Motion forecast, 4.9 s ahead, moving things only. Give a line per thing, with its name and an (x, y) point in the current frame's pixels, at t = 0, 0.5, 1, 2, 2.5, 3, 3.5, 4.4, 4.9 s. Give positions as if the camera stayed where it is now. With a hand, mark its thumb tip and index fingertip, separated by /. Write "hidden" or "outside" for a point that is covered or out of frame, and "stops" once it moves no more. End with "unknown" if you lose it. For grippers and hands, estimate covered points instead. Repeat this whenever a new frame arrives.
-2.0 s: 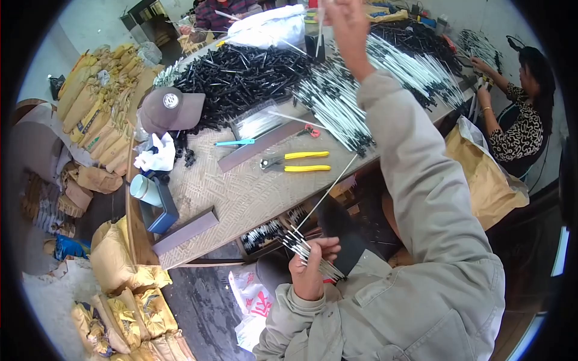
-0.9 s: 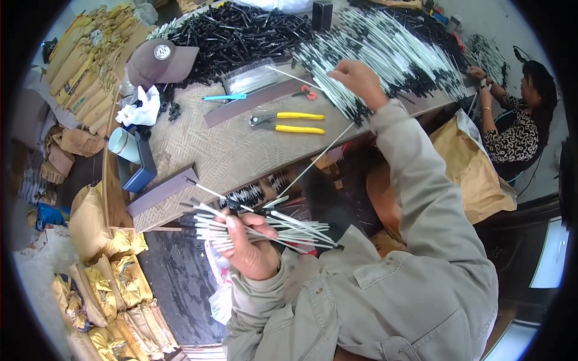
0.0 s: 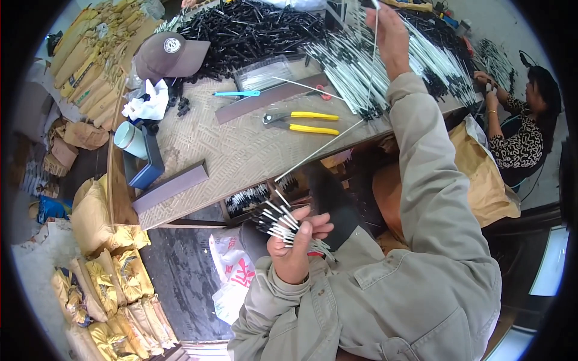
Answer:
bundle of white umbrella ribs with black tips: (291, 230) (313, 216) (317, 198) (265, 242) (277, 239) (291, 214) (307, 213) (279, 203) (265, 289)
folded white umbrella rib: (361, 14) (521, 79) (408, 168) hidden hidden hidden hidden hidden hidden
long white rod: (375, 45) (413, 92) stops
left hand: (303, 224)/(304, 210) (326, 210)/(331, 201) (314, 180)/(320, 174) (215, 253)/(218, 231) (284, 238)/(288, 226) (309, 222)/(311, 209) (327, 224)/(327, 216) (327, 207)/(331, 184) (288, 258)/(326, 253)
right hand: (382, 11)/(375, 7) (519, 110)/(516, 98) (426, 185)/(415, 181) (325, 162)/(324, 158) (328, 94)/(331, 92) (314, 218)/(308, 197) (321, 221)/(323, 214) (319, 214)/(276, 224) (306, 242)/(283, 233)

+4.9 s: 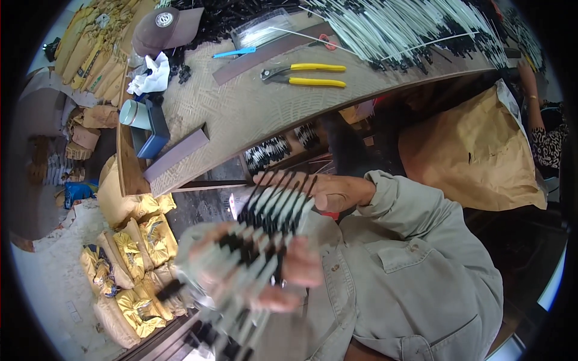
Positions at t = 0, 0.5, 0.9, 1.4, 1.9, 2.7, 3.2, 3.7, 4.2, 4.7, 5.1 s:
bundle of white umbrella ribs with black tips: (257, 248) (291, 173) (271, 126) (263, 122) (266, 122) (264, 123) (261, 124) (262, 120) (260, 125) (258, 118) (258, 118)
thin metal wire: hidden hidden hidden hidden hidden (267, 108) (259, 112) (258, 117) (256, 121) (256, 120) (259, 124)
left hand: (265, 218)/(307, 218) (314, 209)/(329, 191) (293, 150)/(298, 137) (279, 143)/(285, 124) (279, 132)/(285, 122) (267, 133)/(274, 122) (266, 135)/(272, 127) (264, 135)/(272, 134) (254, 145)/(269, 138) (246, 137)/(266, 125) (255, 139)/(272, 123)
right hand: (314, 200)/(293, 189) (305, 71)/(270, 93) (279, 25)/(274, 27) (277, 28)/(277, 28) (283, 85)/(274, 78) (302, 110)/(277, 98) (295, 110)/(270, 101) (290, 115)/(270, 106) (290, 120)/(274, 109) (288, 121)/(274, 113) (288, 127)/(272, 114)

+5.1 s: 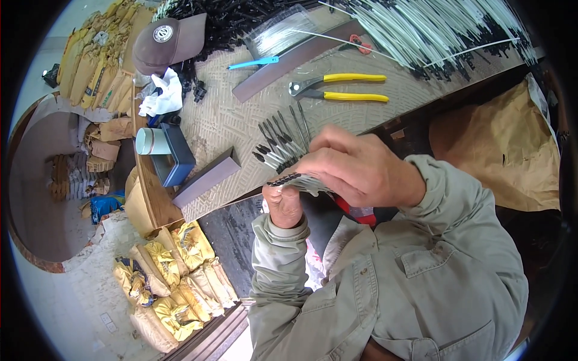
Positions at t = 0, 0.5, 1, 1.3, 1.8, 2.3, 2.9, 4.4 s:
bundle of white umbrella ribs with black tips: (284, 161) (283, 162) (283, 158) (291, 160) (296, 154) (294, 159) (292, 159) (295, 164)
thin metal wire: (289, 178) (281, 183) (271, 189) (298, 176) (304, 164) (289, 166) (290, 169) (298, 170)
thin metal wire: hidden hidden hidden hidden hidden (295, 125) (286, 130) (268, 139)
left hand: (286, 191)/(300, 161) (273, 199)/(296, 159) (315, 183)/(309, 165) (319, 183)/(320, 164) (322, 176)/(326, 160) (314, 175)/(318, 164) (315, 178)/(319, 164) (318, 177)/(323, 164)
right hand: (322, 175)/(303, 168) (320, 177)/(303, 170) (314, 182)/(292, 174) (280, 42)/(278, 44) (276, 24)/(280, 24) (315, 125)/(308, 119) (309, 127)/(308, 122) (283, 139)/(281, 132)

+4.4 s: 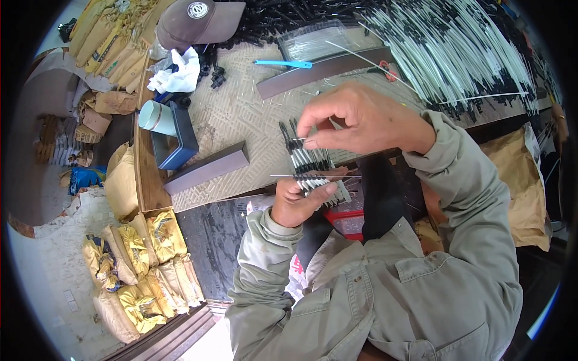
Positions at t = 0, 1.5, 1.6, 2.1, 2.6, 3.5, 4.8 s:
bundle of white umbrella ribs with black tips: (312, 170) (303, 175) (303, 175) (305, 172) (306, 173) (313, 171) (316, 197)
thin metal wire: (313, 176) (298, 180) (295, 178) (299, 173) (299, 173) (322, 191) (325, 217)
thin metal wire: (300, 139) (289, 148) (288, 146) (289, 145) (289, 146) (315, 157) (322, 192)
left hand: (332, 186)/(339, 174) (322, 193)/(318, 177) (321, 192)/(318, 177) (322, 192)/(305, 172) (324, 192)/(305, 173) (332, 199)/(338, 184) (300, 242)/(296, 202)
right hand: (316, 141)/(314, 134) (306, 150)/(295, 142) (303, 151)/(293, 143) (302, 152)/(284, 145) (301, 154)/(285, 147) (336, 139)/(318, 124) (308, 154)/(289, 129)

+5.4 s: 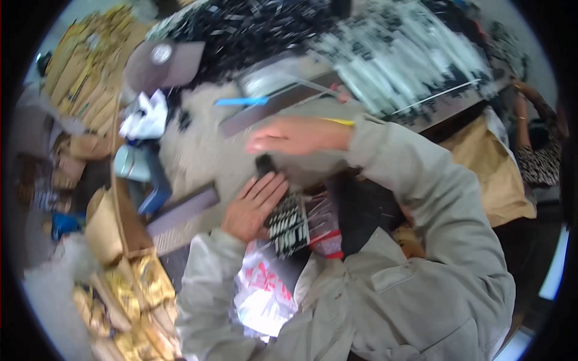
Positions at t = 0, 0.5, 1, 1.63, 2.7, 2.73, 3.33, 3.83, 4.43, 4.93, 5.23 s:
bundle of white umbrella ribs with black tips: (284, 215) (270, 218) (283, 219) (283, 217) (286, 215) (286, 216) (287, 213) (287, 208) (288, 212) (283, 212) (271, 208)
thin metal wire: hidden hidden hidden (296, 258) (309, 252) (309, 252) (318, 244) (321, 240) (324, 243) hidden hidden
thin metal wire: hidden hidden hidden (294, 242) (304, 239) (304, 240) (310, 231) (312, 226) (316, 227) hidden hidden
left hand: (260, 226)/(280, 186) (257, 208)/(269, 188) (265, 216)/(279, 185) (268, 219)/(281, 186) (270, 232)/(283, 184) (270, 232)/(283, 185) (279, 234)/(283, 184) (282, 234)/(284, 184) (279, 238)/(287, 188) (290, 236)/(291, 192) unknown
right hand: (252, 146)/(245, 144) (244, 84)/(245, 83) (262, 137)/(261, 134) (289, 152)/(286, 147) (296, 146)/(287, 147) (295, 146)/(286, 147) (284, 143)/(279, 146) (279, 150)/(274, 148) (286, 148)/(281, 145) (312, 280)/(298, 262) (291, 249)/(288, 239)

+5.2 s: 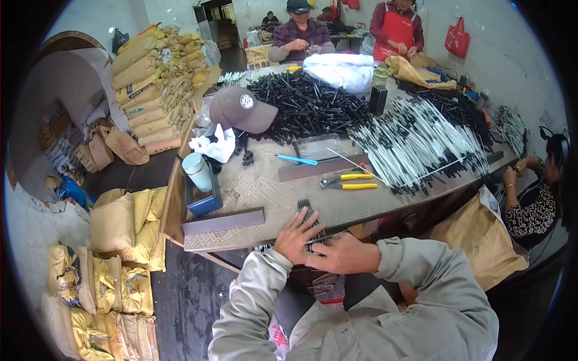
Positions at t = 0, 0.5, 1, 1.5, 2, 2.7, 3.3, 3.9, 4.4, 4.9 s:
bundle of white umbrella ribs with black tips: (312, 230) (312, 242) (315, 234) (386, 251) (376, 264) (372, 263) (374, 270) stops
thin metal wire: hidden hidden hidden hidden (377, 238) (373, 244) (374, 245) (368, 251) stops
thin metal wire: hidden hidden hidden hidden (374, 243) (371, 248) (372, 250) stops
black plastic umbrella runner: hidden hidden hidden hidden hidden hidden (326, 246) (345, 249) stops
right hand: (317, 265)/(318, 256) (321, 247)/(314, 239) (312, 254)/(308, 221) (368, 256)/(357, 250) (367, 257)/(360, 255) (364, 261)/(356, 258) (365, 265)/(357, 267) (362, 272)/(353, 264) (361, 271)/(352, 260) (361, 270)/(356, 260)

